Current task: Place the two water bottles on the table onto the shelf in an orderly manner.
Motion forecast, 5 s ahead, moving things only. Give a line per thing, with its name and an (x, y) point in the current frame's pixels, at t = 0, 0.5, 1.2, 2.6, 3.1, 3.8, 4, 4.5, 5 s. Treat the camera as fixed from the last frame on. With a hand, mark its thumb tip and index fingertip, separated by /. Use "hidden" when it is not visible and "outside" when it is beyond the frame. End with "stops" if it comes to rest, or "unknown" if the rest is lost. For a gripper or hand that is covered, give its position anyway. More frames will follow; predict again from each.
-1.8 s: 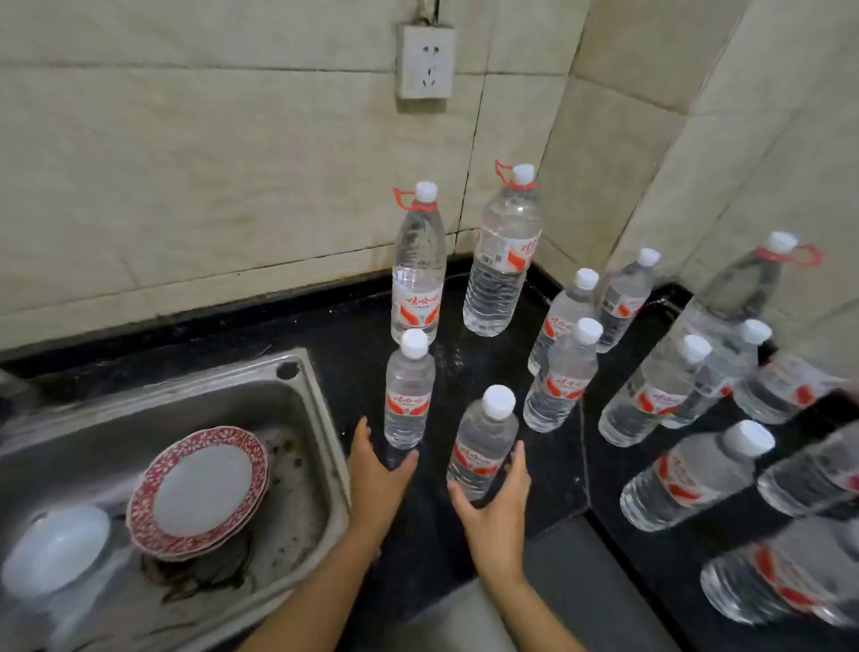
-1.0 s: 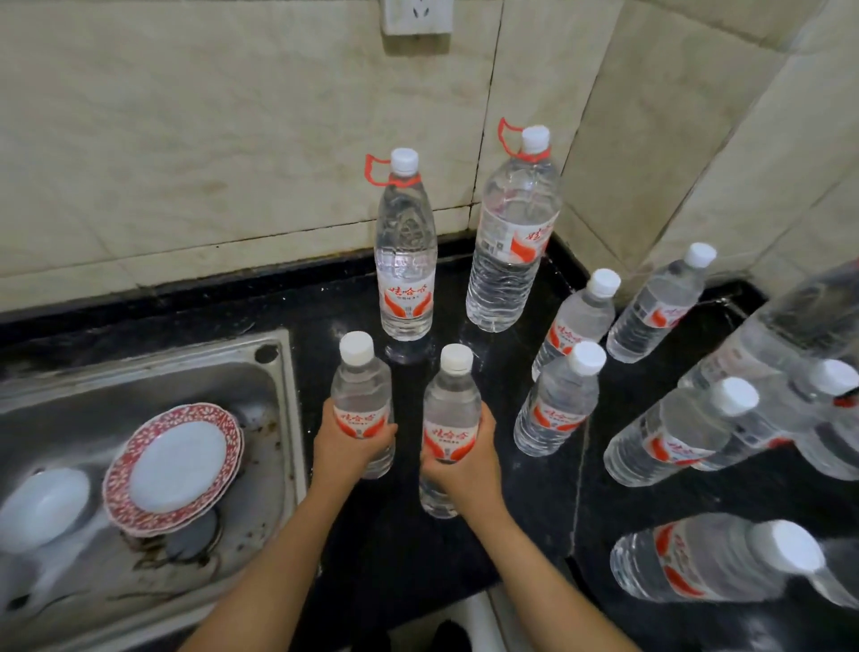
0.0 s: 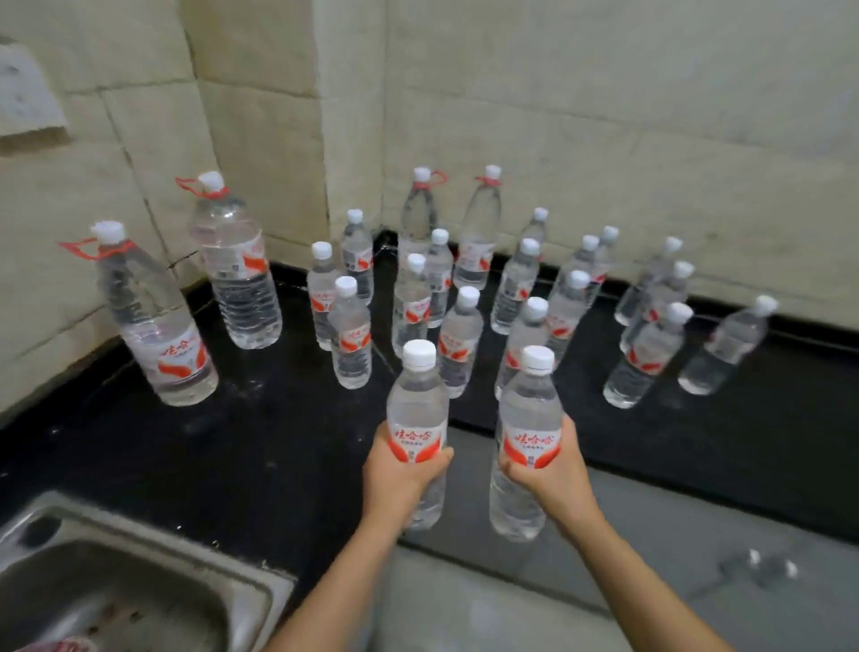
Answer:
small water bottle with red-white label: (417, 433) outside outside outside outside outside outside outside outside
small water bottle with red-white label: (528, 442) outside hidden hidden outside outside outside outside outside
left hand: (449, 455)/(416, 426) outside/(842, 568) outside outside outside outside outside outside outside
right hand: (495, 464)/(527, 408) outside unknown

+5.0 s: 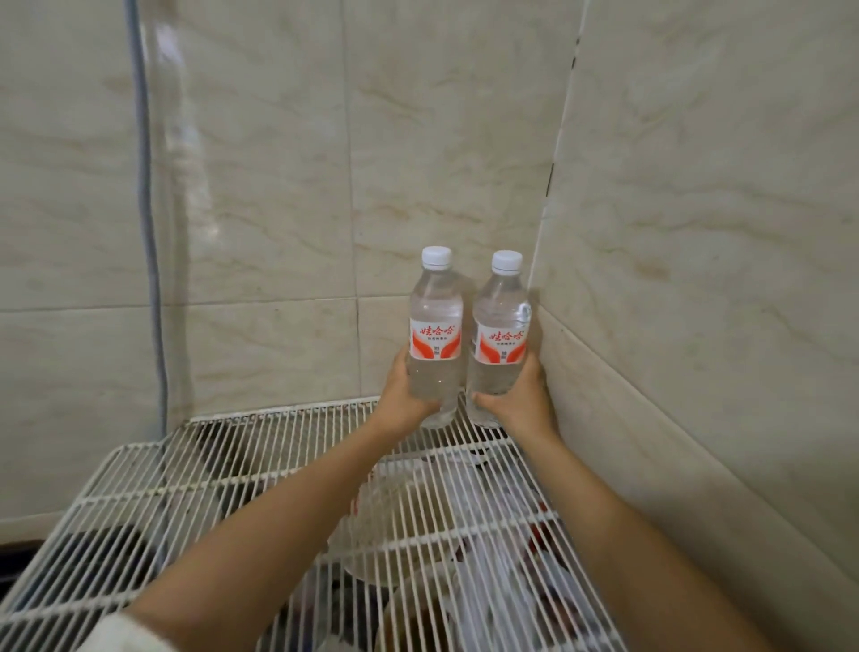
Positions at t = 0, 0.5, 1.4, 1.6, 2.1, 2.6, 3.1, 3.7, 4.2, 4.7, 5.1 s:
small water bottle with red-white label: (435, 337) (449, 330) (461, 314) stops
small water bottle with red-white label: (499, 339) (501, 330) (504, 321) stops
left hand: (457, 400)/(427, 343) (468, 390)/(431, 331) (217, 514)/(194, 427) outside unknown
right hand: (462, 397)/(511, 347) (467, 384)/(500, 348) (381, 504)/(412, 417) outside/(306, 569) unknown

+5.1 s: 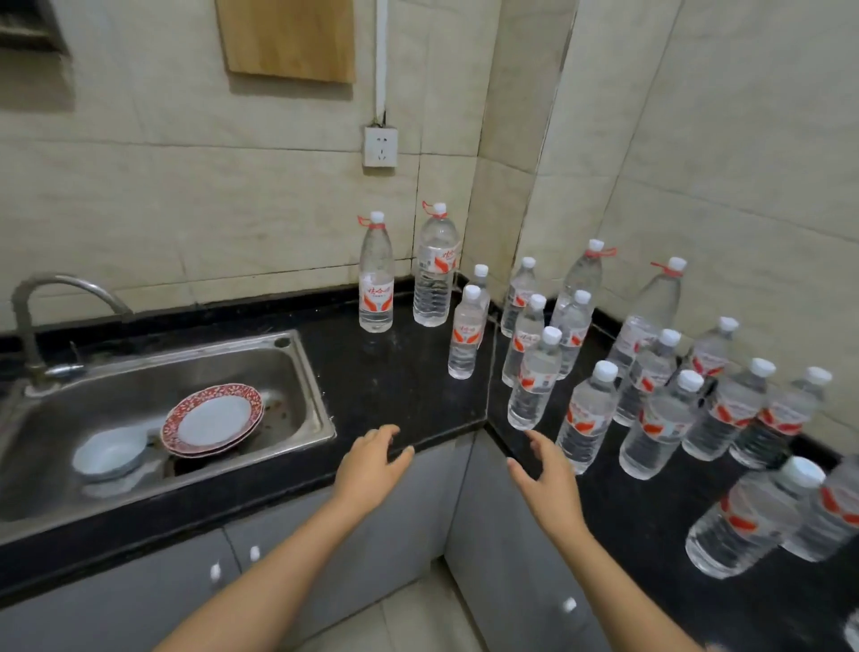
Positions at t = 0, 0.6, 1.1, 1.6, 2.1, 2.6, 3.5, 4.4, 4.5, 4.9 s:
small water bottle with red-white label: (466, 332) (466, 332) (466, 332) (468, 332) (452, 356) (431, 390) (548, 476) hidden hidden hidden
small water bottle with red-white label: (536, 379) (536, 379) (536, 379) (540, 362) (540, 376) (504, 410) outside hidden hidden hidden
left hand: (408, 444)/(396, 426) (431, 387)/(417, 374) (470, 352)/(444, 322) (480, 342)/(462, 326) (468, 369)/(451, 344) (452, 404)/(434, 391) (538, 523)/(555, 486) unknown
right hand: (505, 459)/(524, 426) (496, 393)/(537, 372) (517, 371)/(573, 364) (516, 361)/(561, 348) (515, 374)/(558, 360) (484, 412)/(520, 383) (591, 629)/(734, 647) unknown

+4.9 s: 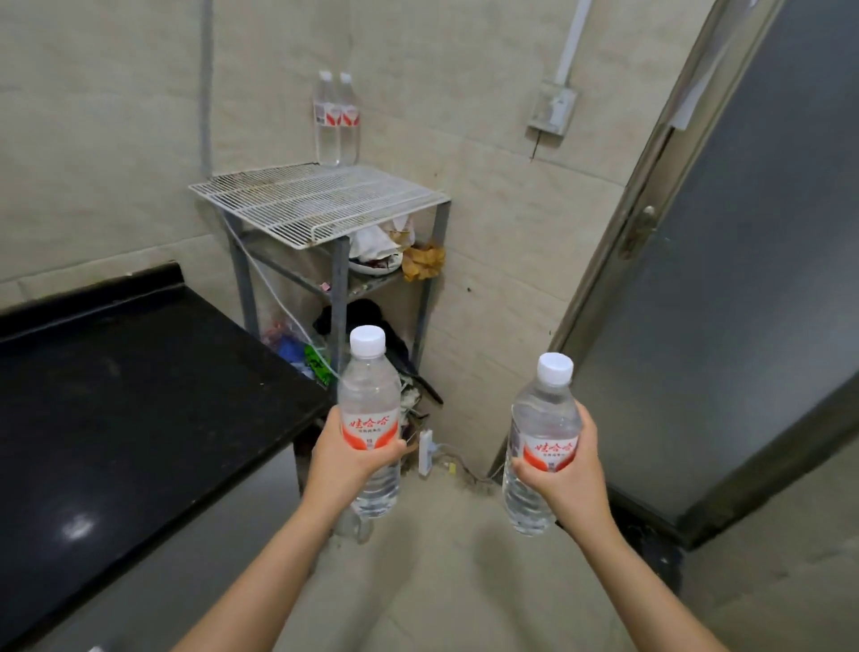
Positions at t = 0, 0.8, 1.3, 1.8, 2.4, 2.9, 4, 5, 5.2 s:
small water bottle with red-white label: (369, 421) (434, 221) (368, 117) (336, 110) (345, 110) (353, 117) (359, 112) hidden hidden
small water bottle with red-white label: (542, 442) (516, 233) (464, 137) (410, 123) (370, 121) (368, 119) (380, 117) hidden hidden
left hand: (412, 448)/(373, 403) (451, 245)/(414, 235) (382, 143)/(361, 123) (342, 133)/(320, 119) (354, 126)/(327, 118) (358, 144)/(330, 133) (315, 154)/(294, 145) (262, 415)/(209, 437) (316, 619)/outside
right hand: (511, 463)/(559, 398) (498, 250)/(519, 210) (446, 153)/(471, 116) (396, 136)/(414, 106) (358, 134)/(368, 106) (356, 138)/(362, 113) (342, 133)/(341, 114) (271, 310)/(223, 285) (287, 421)/(217, 403)

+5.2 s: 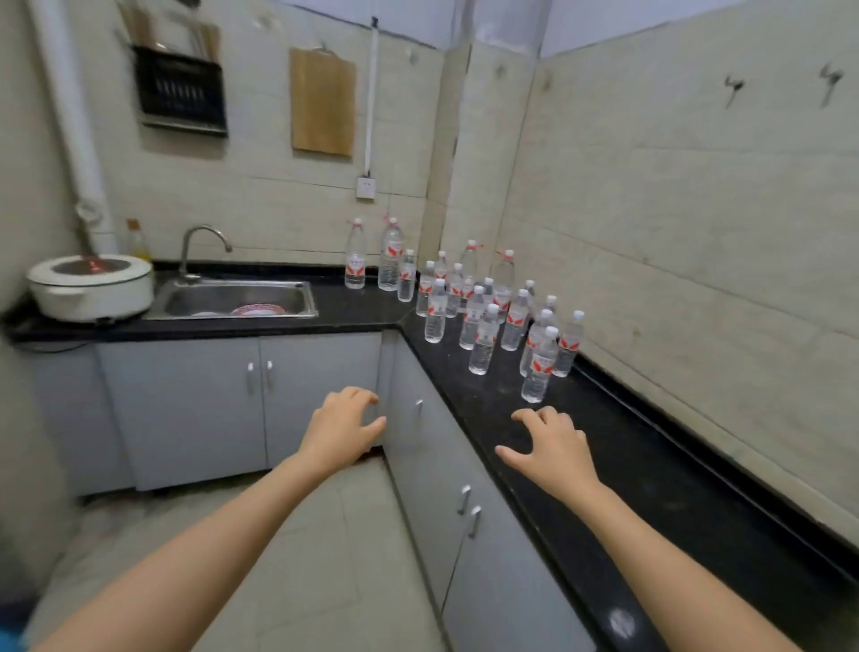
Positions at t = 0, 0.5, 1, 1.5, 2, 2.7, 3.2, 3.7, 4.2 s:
small water bottle with red-white label: (407, 276) (407, 276) (407, 276) (407, 276) (407, 276) (407, 276) (407, 276) (401, 277) (390, 283)
left hand: (383, 412)/(375, 395) (303, 348)/(297, 336) (260, 321)/(255, 315) (271, 283)/(270, 279) (336, 275)/(336, 273) (362, 278)/(361, 277) (388, 285)/(384, 280) (404, 284)/(401, 275) (395, 285)/(390, 286)
right hand: (496, 440)/(512, 407) (398, 368)/(412, 337) (340, 327)/(350, 305) (328, 292)/(342, 276) (380, 287)/(391, 275) (397, 288)/(413, 278) (410, 289)/(431, 283) stops

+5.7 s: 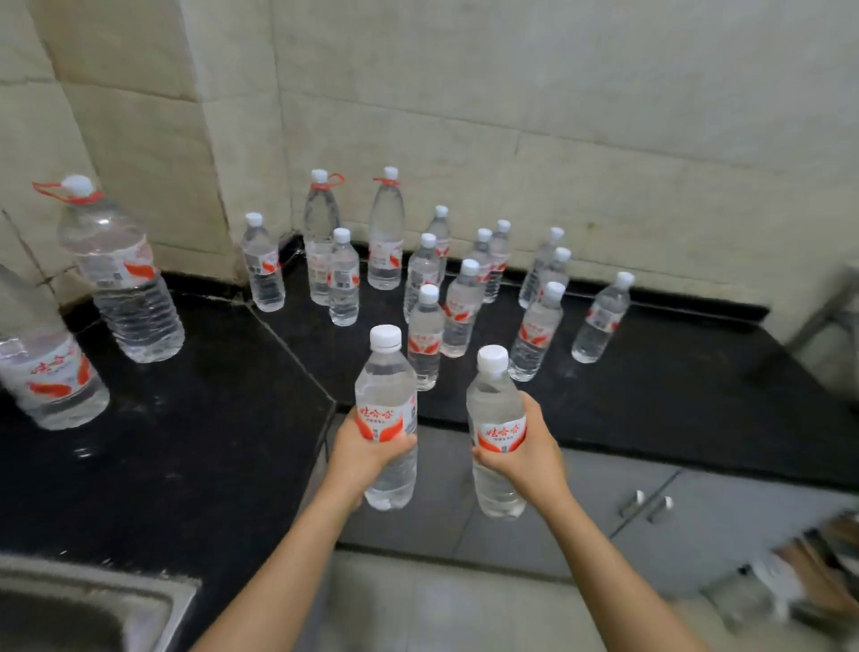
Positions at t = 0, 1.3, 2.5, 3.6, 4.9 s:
small water bottle with red-white label: (387, 417) outside outside outside outside
small water bottle with red-white label: (497, 430) outside outside outside outside
left hand: (416, 442)/(393, 411) outside outside outside outside
right hand: (472, 452)/(500, 400) outside outside outside outside

